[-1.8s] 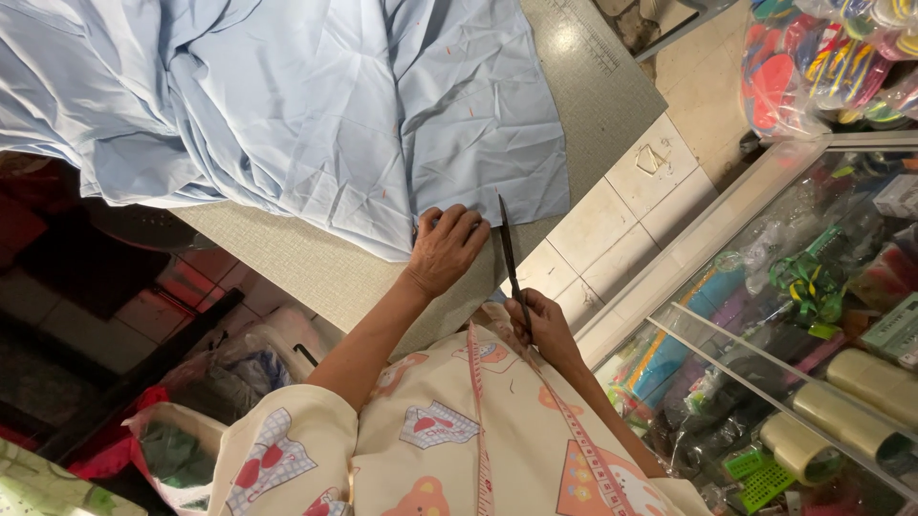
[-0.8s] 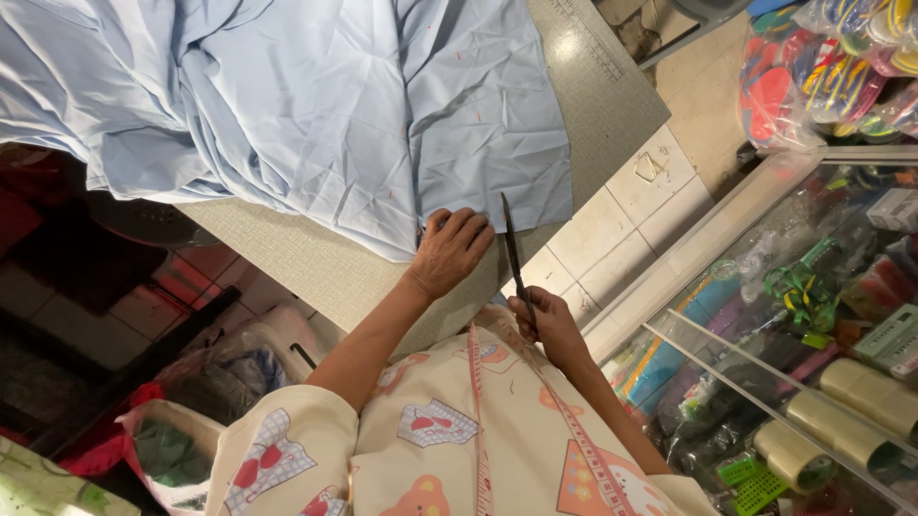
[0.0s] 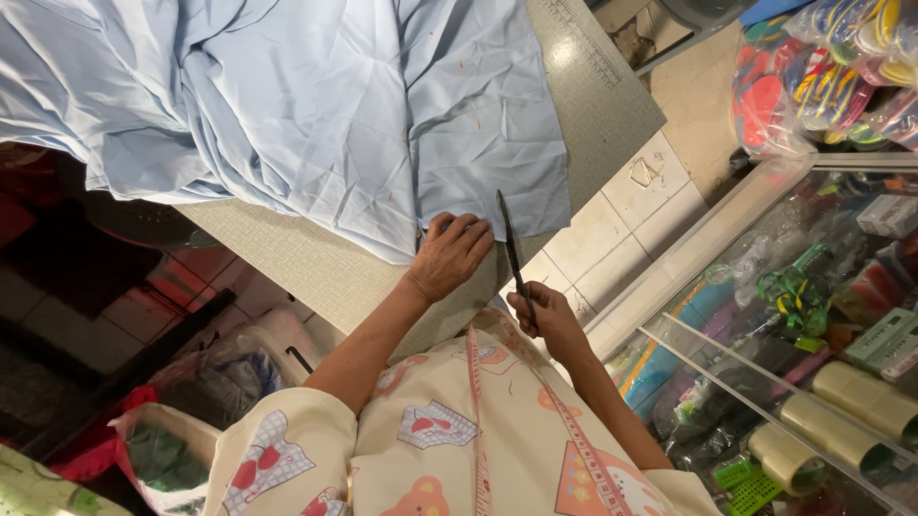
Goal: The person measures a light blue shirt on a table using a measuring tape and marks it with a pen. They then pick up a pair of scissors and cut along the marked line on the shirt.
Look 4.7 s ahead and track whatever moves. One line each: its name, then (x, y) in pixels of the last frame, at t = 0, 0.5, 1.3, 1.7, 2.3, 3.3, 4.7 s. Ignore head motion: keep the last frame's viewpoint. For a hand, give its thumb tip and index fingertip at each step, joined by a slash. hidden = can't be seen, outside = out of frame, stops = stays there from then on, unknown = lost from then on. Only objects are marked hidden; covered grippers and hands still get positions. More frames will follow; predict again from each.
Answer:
black scissors: (515, 267) (515, 250) (514, 249) (514, 255) (513, 250) (509, 232) (501, 219)
light blue shirt: (297, 112) (296, 114) (296, 115) (295, 114) (296, 113) (297, 108) (294, 81)
left hand: (489, 235)/(490, 236) (489, 238)/(489, 239) (488, 252)/(489, 249) (487, 255)/(487, 255) (482, 262)/(485, 259) (478, 274)/(483, 271) (471, 289)/(472, 288)
right hand: (507, 296)/(517, 305) (507, 276)/(518, 289) (505, 276)/(517, 286) (506, 282)/(516, 291) (502, 280)/(515, 287) (500, 261)/(511, 275) (491, 246)/(502, 259)

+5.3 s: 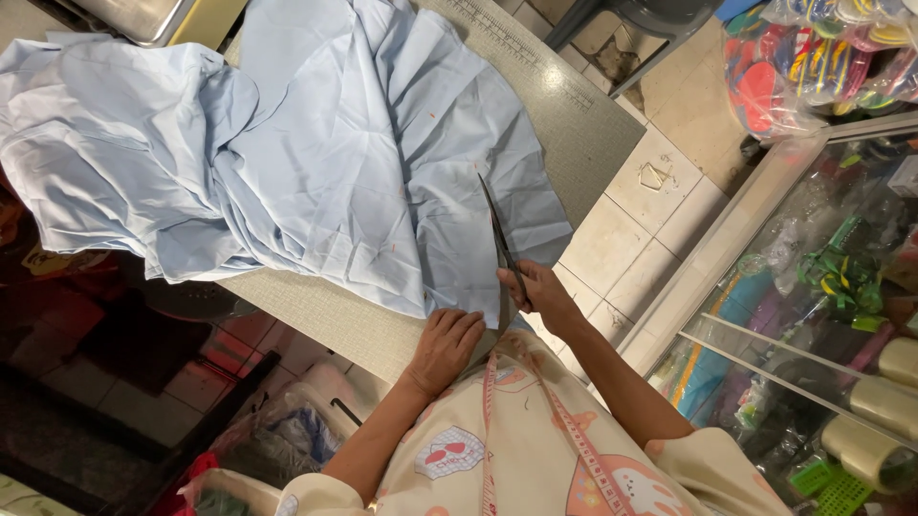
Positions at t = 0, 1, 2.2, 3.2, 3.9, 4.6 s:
black scissors: (502, 245) (513, 292) (520, 290) (513, 278) (510, 272) (506, 264)
light blue shirt: (301, 163) (299, 170) (298, 169) (286, 179) stops
left hand: (481, 326)/(483, 325) (451, 344)/(448, 350) (474, 233)/(462, 194) (470, 250)/(450, 195) stops
right hand: (497, 272)/(511, 285) (506, 328)/(521, 333) (515, 329)/(528, 335) (509, 309)/(521, 316) (508, 302)/(522, 309) (506, 295)/(520, 304)

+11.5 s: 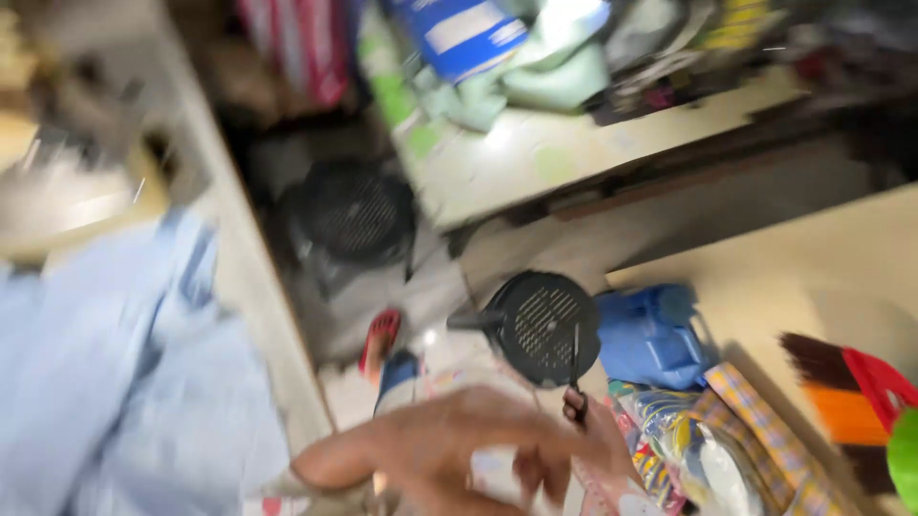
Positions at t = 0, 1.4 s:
black scissors: (575, 370) (289, 493)
right hand: (566, 401)/(568, 418) outside

